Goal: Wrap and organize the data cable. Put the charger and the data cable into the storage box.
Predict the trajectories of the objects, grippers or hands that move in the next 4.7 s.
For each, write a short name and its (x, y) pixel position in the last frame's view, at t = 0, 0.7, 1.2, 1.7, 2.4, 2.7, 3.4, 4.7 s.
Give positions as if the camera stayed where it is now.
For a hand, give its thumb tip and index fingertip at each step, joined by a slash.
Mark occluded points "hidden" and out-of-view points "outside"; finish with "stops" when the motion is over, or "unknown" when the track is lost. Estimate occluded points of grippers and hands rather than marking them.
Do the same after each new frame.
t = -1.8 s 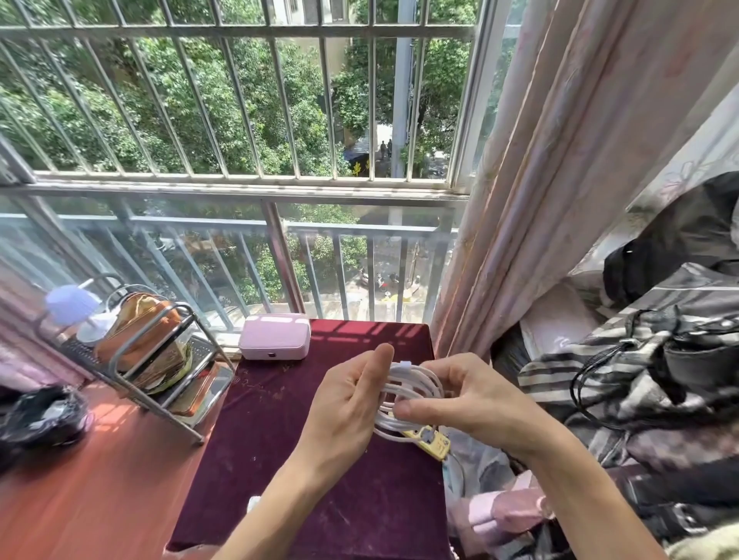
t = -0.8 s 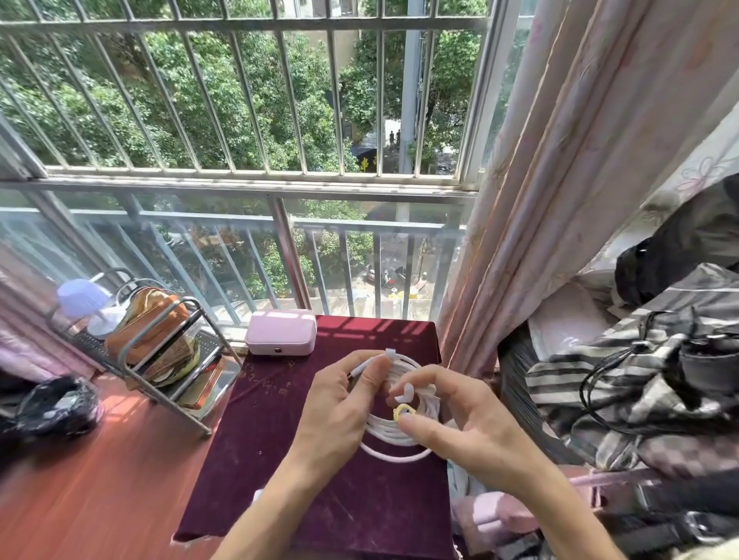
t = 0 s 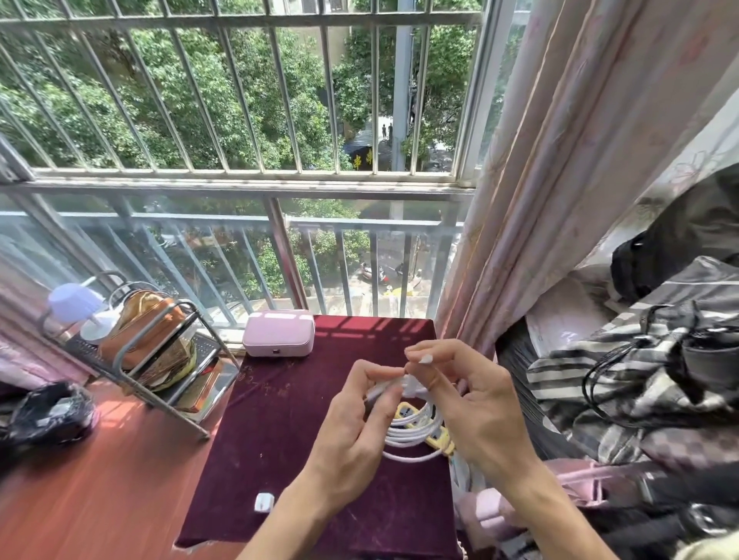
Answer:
coiled white data cable: (408, 418) (404, 404) (414, 397) (406, 367) (412, 380) (409, 385) (375, 400) (390, 490)
left hand: (396, 385)/(404, 376) (396, 366)/(423, 387) (406, 374)/(429, 405) (417, 399)/(399, 411) (421, 423)/(391, 418) (419, 429)/(399, 418) (362, 412)/(369, 421) (273, 498)/(262, 504)
right hand: (413, 362)/(409, 360) (422, 377)/(413, 369) (414, 379)/(410, 374) (409, 373)/(411, 373) (413, 388)/(419, 428) (405, 395)/(414, 429) (398, 411)/(415, 369) (399, 490)/(389, 494)

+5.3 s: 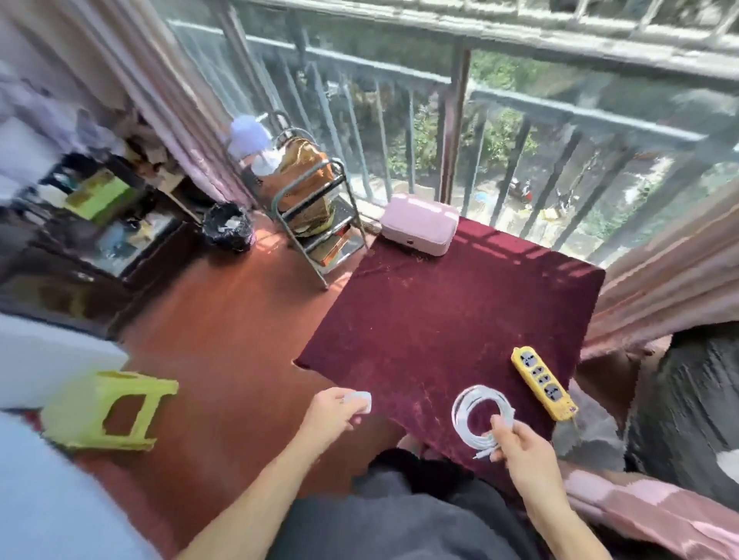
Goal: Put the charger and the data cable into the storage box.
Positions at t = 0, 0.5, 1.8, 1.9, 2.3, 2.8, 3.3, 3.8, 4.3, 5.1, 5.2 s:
coiled white data cable: (482, 419) (398, 445) (176, 293) (159, 280) (101, 245) (88, 199) (67, 152) (37, 140) (51, 155) (96, 196) (101, 198)
small white charger: (361, 402) outside (90, 375) (79, 359) (31, 333) outside (11, 212) outside (5, 184) (36, 202) (37, 201)
left hand: (365, 409)/(364, 414) outside (85, 373)/(93, 376) (74, 358)/(83, 361) (29, 330)/(38, 334) outside/(7, 252) (8, 210)/(11, 210) outside (9, 184)/(10, 188) (44, 205)/(42, 206) (47, 205)/(44, 205)
right hand: (497, 419)/(493, 447) (406, 444)/(414, 460) (174, 289)/(184, 299) (157, 275)/(167, 285) (103, 240)/(104, 249) (83, 195)/(91, 203) (64, 146)/(70, 156) (36, 135)/(39, 143) (47, 149)/(54, 157) (97, 193)/(101, 193) (99, 195)/(110, 196)

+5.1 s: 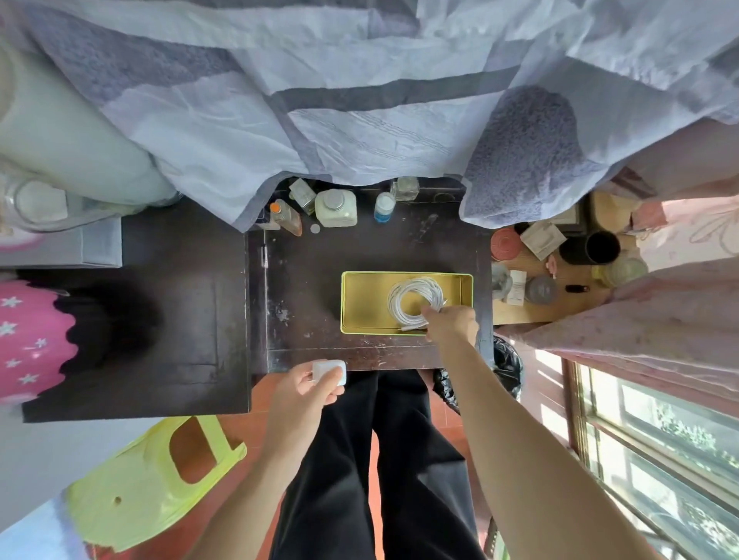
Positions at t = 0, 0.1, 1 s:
small white charger: (329, 372) (331, 371) (372, 287)
left hand: (335, 369)/(329, 371) (340, 372)/(334, 372) (379, 288)/(364, 294)
right hand: (423, 307)/(431, 325) (421, 309)/(434, 324) (450, 358)/(442, 363)

